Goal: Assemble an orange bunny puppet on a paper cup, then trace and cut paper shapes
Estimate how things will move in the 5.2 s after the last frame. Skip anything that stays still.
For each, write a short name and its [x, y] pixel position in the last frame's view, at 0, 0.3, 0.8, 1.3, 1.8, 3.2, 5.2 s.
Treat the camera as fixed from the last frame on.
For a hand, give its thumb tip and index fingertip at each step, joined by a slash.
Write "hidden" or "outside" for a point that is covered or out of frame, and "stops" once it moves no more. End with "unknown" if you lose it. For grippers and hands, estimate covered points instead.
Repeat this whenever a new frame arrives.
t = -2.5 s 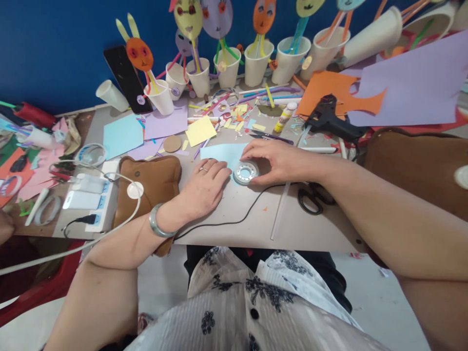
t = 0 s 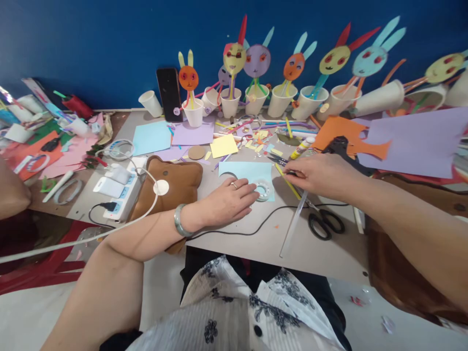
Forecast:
white marker pen: hidden hidden hidden hidden hidden [372, 69] [297, 149]
left hand: [250, 207]/[256, 197] [251, 208]/[257, 197] [250, 206]/[256, 198] [251, 207]/[257, 197] [252, 208]/[256, 198] [254, 205]/[260, 196] [222, 173]/[225, 174]
right hand: [287, 174]/[288, 178] [338, 132]/[332, 126] [403, 156]/[404, 153] [365, 142]/[359, 139] [329, 132]/[324, 132] [348, 82]/[352, 81] [276, 154]/[281, 164]

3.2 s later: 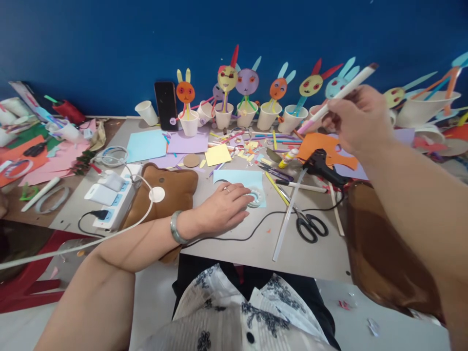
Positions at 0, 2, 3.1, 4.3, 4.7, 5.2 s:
white marker pen: [340, 96] [285, 159] [272, 160] [276, 164] [279, 167] [288, 162]
pink marker cap: [306, 127] hidden [214, 180] stops
left hand: [247, 211]/[253, 202] [216, 180]/[219, 181] [270, 244]/[268, 205] [201, 246]/[202, 226] [143, 256]/[172, 232] [242, 233]/[237, 239]
right hand: [323, 105]/[326, 104] [266, 163]/[270, 172] [255, 161]/[261, 166] [257, 166]/[264, 167] [260, 167]/[268, 170] [271, 161]/[272, 166]

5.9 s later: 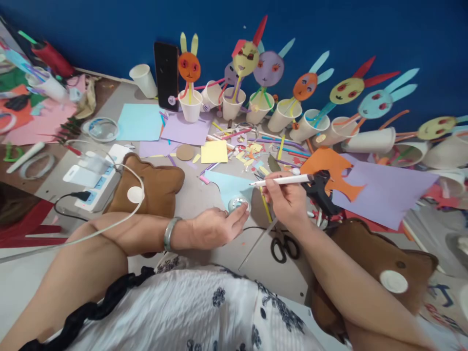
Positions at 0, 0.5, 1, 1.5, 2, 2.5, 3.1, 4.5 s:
white marker pen: [282, 180] [269, 181] [258, 181] [231, 181] [225, 188] [222, 189] [224, 185] [262, 187]
left hand: [237, 227]/[247, 214] [236, 229]/[245, 205] [242, 240]/[245, 208] [243, 239]/[245, 209] [241, 245]/[247, 209] [240, 245]/[244, 211] stops
right hand: [266, 178]/[265, 182] [249, 181]/[252, 180] [243, 181]/[249, 182] [217, 189]/[228, 190] [216, 197]/[226, 199] [214, 200]/[225, 201] [215, 195]/[226, 196] [242, 190]/[251, 192]

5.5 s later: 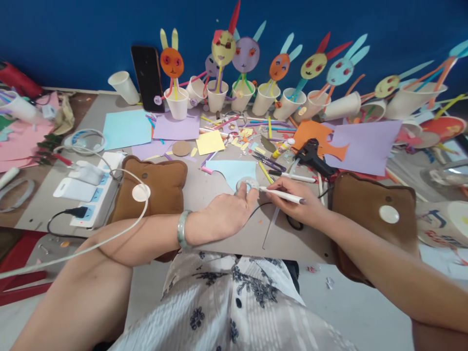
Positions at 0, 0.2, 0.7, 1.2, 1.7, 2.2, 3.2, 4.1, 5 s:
white marker pen: [282, 195] [280, 205] [282, 204] [286, 205] [279, 212] [259, 222] hidden [279, 212] [288, 187]
left hand: [239, 204]/[250, 189] [238, 201]/[247, 189] [239, 200]/[246, 188] [238, 192]/[245, 189] [233, 194]/[243, 187] [233, 196]/[242, 189] [234, 199]/[244, 194] [236, 200]/[243, 197] [232, 201]/[239, 197]
right hand: [265, 192]/[269, 193] [265, 201]/[267, 200] [269, 198]/[270, 198] [270, 201]/[273, 203] [265, 208]/[266, 210] [251, 212]/[250, 217] unknown

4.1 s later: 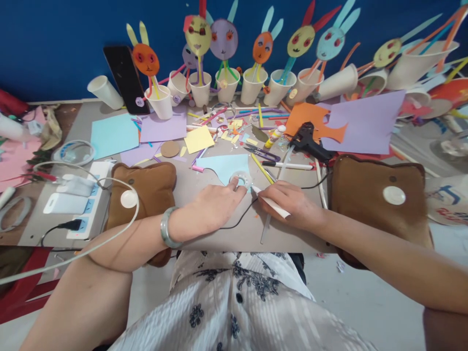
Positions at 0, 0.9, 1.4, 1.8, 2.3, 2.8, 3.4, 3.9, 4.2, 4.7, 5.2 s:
clear tape roll: [241, 181] [238, 182] [238, 183] [239, 181] [238, 165] [221, 149] [215, 142] [226, 158] [218, 125] [210, 118] [210, 118]
white marker pen: [273, 205] [281, 178] [280, 180] [304, 158] [285, 149] [275, 163] [272, 165] [268, 167] [267, 168] [266, 169] [263, 171]
left hand: [228, 197]/[236, 193] [225, 198]/[233, 192] [224, 198]/[233, 192] [227, 195]/[233, 192] [231, 174]/[230, 172] [210, 160]/[212, 158] [208, 148]/[209, 149] [218, 161]/[220, 160] [204, 151]/[214, 142] [192, 163]/[197, 165] [198, 167]/[198, 171]
right hand: [261, 198]/[259, 203] [267, 181]/[268, 181] [266, 183]/[266, 183] [284, 151]/[278, 153] [269, 149]/[262, 145] [261, 167]/[255, 163] [259, 169]/[252, 168] [256, 172]/[249, 172] [255, 173]/[247, 172] [255, 174]/[246, 174] [253, 176]/[244, 177]

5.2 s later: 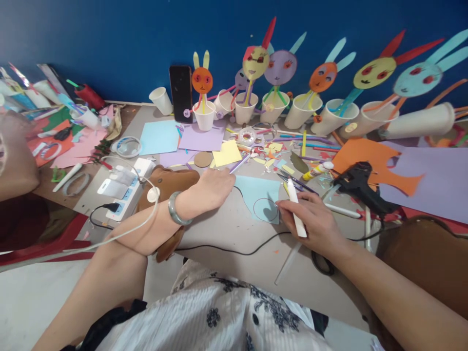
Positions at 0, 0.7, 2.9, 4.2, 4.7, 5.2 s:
white marker pen: [295, 207] [294, 216] [298, 200] [334, 194] [366, 215] [340, 223]
yellow glue stick: [315, 172] [315, 172] [270, 201] [265, 202] stops
left hand: [225, 184]/[224, 186] [237, 186]/[237, 187] [239, 199]/[241, 209] [258, 204]/[268, 195] [248, 189]/[265, 187] [264, 209]/[268, 201]
right hand: [282, 208]/[271, 207] [283, 216]/[272, 217] [265, 207]/[284, 197] [301, 193]/[316, 190] [352, 207]/[328, 191] [303, 209]/[302, 209]

